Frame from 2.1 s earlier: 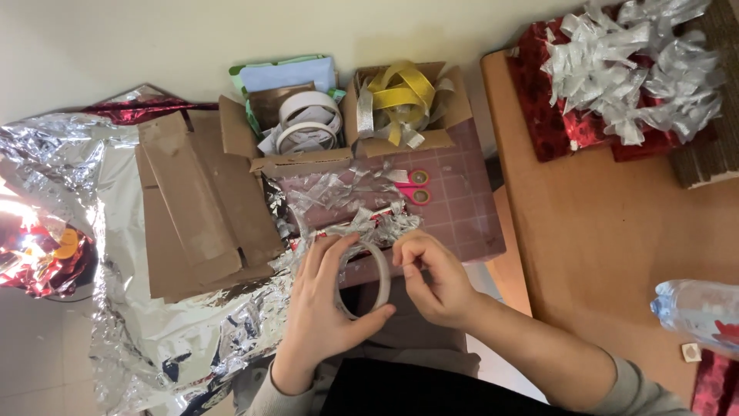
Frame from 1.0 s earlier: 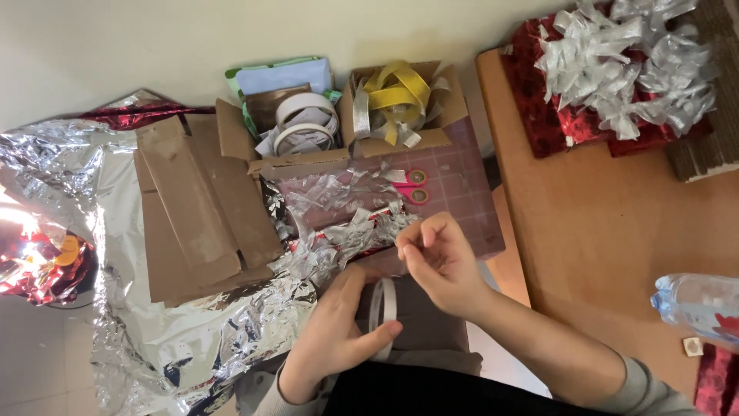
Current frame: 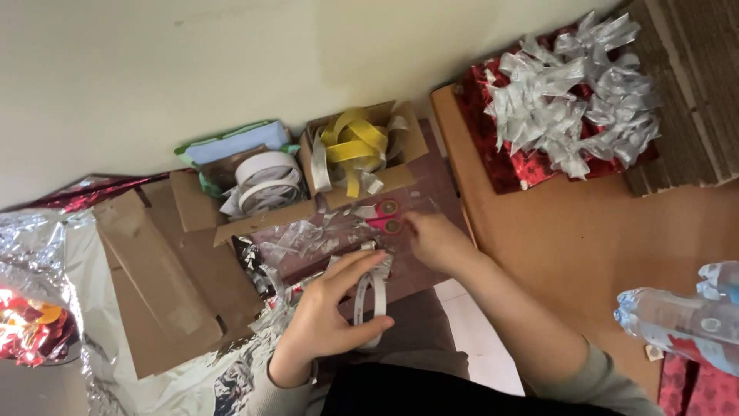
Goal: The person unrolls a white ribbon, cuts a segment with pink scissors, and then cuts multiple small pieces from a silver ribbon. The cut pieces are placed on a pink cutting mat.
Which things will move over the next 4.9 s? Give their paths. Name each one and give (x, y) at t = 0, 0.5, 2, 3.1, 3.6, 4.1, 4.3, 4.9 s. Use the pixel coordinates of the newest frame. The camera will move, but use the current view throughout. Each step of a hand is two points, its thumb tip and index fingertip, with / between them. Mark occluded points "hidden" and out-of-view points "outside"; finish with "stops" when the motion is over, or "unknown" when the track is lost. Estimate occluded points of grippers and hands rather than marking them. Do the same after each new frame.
white tape roll: (369, 307) (374, 286) (343, 273) (355, 308) (353, 281) (380, 268) (393, 266) (404, 256)
pink scissors: (374, 218) (373, 224) (418, 264) (396, 289) (422, 262) (392, 243) (409, 246) (423, 235)
left hand: (390, 320)/(384, 253) (397, 304)/(388, 236) (367, 304)/(349, 231) (373, 339)/(371, 253) (374, 313)/(339, 220) (385, 280)/(342, 218) (387, 274)/(353, 222) (397, 260)/(385, 218)
right hand: (414, 233)/(401, 224) (387, 225)/(379, 207) (433, 299)/(420, 271) (427, 329)/(393, 286) (435, 306)/(422, 274) (397, 279)/(398, 247) (415, 278)/(420, 251) (415, 264)/(431, 249)

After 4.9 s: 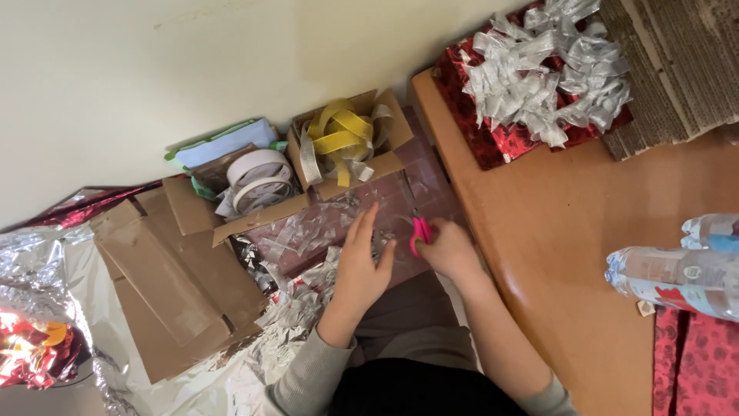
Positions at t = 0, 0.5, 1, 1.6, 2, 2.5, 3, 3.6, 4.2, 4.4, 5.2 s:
white tape roll: (400, 239) hidden hidden hidden (389, 209) stops
pink scissors: (417, 217) (407, 198) (393, 212) (397, 206) stops
left hand: (392, 241)/(377, 202) (398, 249)/(398, 219) (400, 280)/(401, 255) (311, 338)/(290, 319) (321, 347)/(310, 329) (335, 346)/(329, 331) (340, 347)/(332, 329) (339, 319)/(327, 302) (345, 331)/(334, 315) (330, 313)/(319, 299) (332, 295)/(330, 294)
right hand: (411, 246)/(425, 231) (406, 215)/(417, 193) (389, 231)/(398, 226) (346, 304)/(335, 279) (338, 333)/(334, 329) (348, 328)/(342, 320) (358, 323)/(341, 303) (357, 328)/(350, 331) (349, 319)/(348, 315) (359, 295)/(359, 292) (362, 288)/(354, 284)

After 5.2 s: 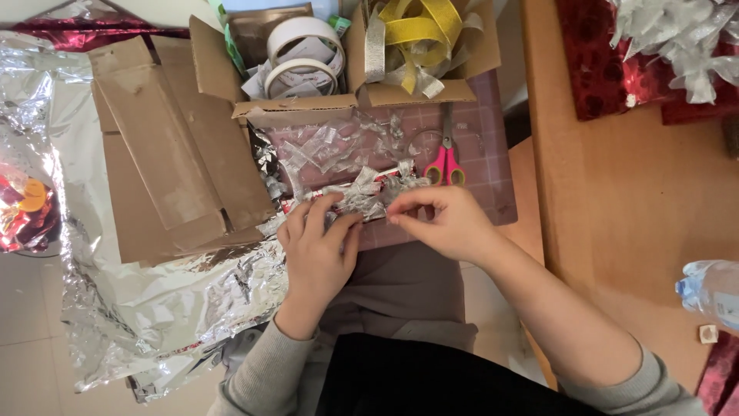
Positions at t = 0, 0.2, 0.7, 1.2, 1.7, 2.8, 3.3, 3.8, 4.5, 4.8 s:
left hand: (355, 222)/(354, 220) (353, 222)/(354, 221) (353, 222)/(354, 221) (351, 224)/(351, 222) (355, 227)/(351, 219) (357, 224)/(346, 207) (357, 220)/(345, 207) (356, 219)/(342, 192) (351, 234)/(338, 203) (318, 241)/(271, 204)
right hand: (396, 220)/(390, 212) (388, 225)/(383, 220) (370, 225)/(362, 221) (371, 224)/(361, 219) (371, 222)/(362, 212) (362, 211)/(359, 193) (363, 203)/(363, 197) (340, 246)/(355, 184) (330, 265)/(345, 186) (370, 212)/(393, 154)

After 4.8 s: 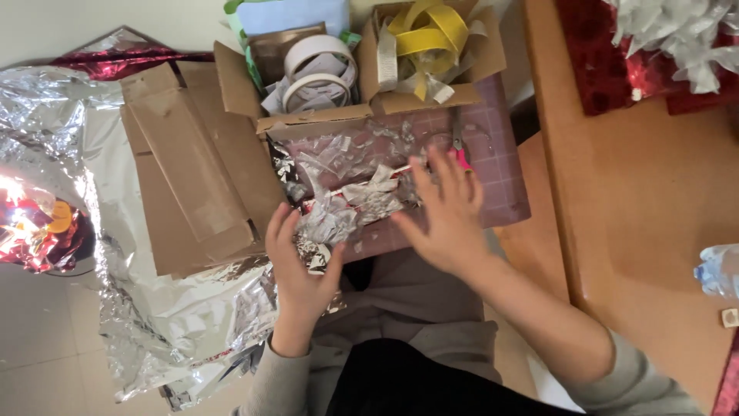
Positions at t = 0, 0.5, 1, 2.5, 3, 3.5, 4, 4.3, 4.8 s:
left hand: (343, 245)/(298, 212) (344, 232)/(348, 220) (337, 223)/(336, 197) (471, 180)/(515, 154) (476, 189)/(480, 159) (462, 186)/(480, 152) (443, 190)/(448, 146) (395, 206)/(389, 170) (454, 171)/(426, 140)
right hand: (391, 215)/(410, 158) (356, 247)/(348, 208) (365, 222)/(356, 198) (504, 143)/(483, 134) (450, 188)/(457, 191) (482, 156)/(488, 176) (451, 162)/(454, 143) (349, 261)/(341, 213) (298, 287)/(304, 286)

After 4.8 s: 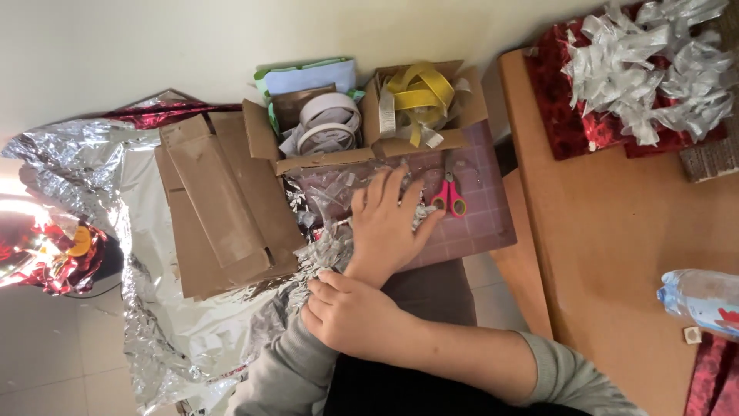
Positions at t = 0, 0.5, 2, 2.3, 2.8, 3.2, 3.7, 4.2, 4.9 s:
pink scissors: (448, 184) (448, 184) (455, 208) (463, 247) (388, 245) (384, 239) (375, 253) (367, 253) (374, 245)
silver ribbon bow: (327, 250) (327, 250) (341, 251) (339, 249) (363, 233) (361, 239) (349, 246) (347, 249) (353, 245)
left hand: (440, 210)/(418, 183) (466, 197)/(458, 184) (381, 235)/(381, 219) (319, 254)/(331, 237) (345, 236)/(343, 232) (347, 238)/(341, 232) (333, 236)/(332, 236) stops
right hand: (311, 307)/(315, 307) (291, 356)/(284, 351) (449, 230)/(463, 216) (466, 278)/(472, 257) (383, 302)/(381, 232) (381, 280)/(379, 230) (387, 284)/(374, 245) (378, 284)/(369, 248) (381, 271)/(370, 238)

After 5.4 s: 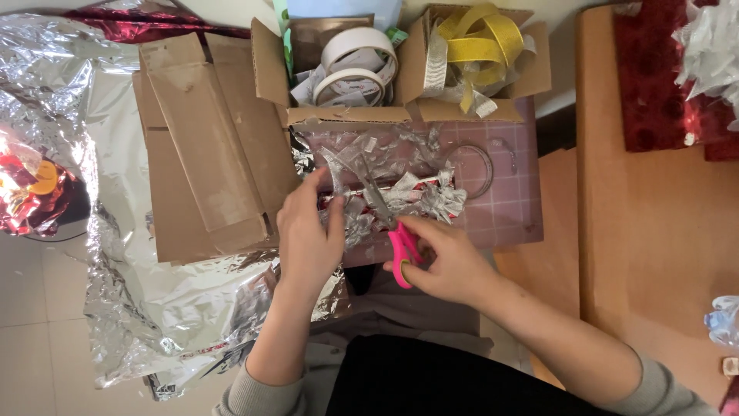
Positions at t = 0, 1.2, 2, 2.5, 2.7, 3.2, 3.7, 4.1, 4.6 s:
pink scissors: (394, 228) (380, 203) (371, 210) (375, 208) (380, 198) (376, 213) (374, 212) (379, 213) (385, 206)
left hand: (339, 200)/(325, 170) (340, 189)/(322, 177) (340, 191)/(323, 184) (338, 193)/(322, 185) stops
right hand: (402, 266)/(396, 222) (395, 246)/(382, 192) (385, 246)/(367, 200) (394, 235)/(370, 197) (395, 234)/(376, 191) (389, 247)/(369, 200) (391, 246)/(367, 202) (402, 244)/(375, 205) (410, 235)/(384, 198)

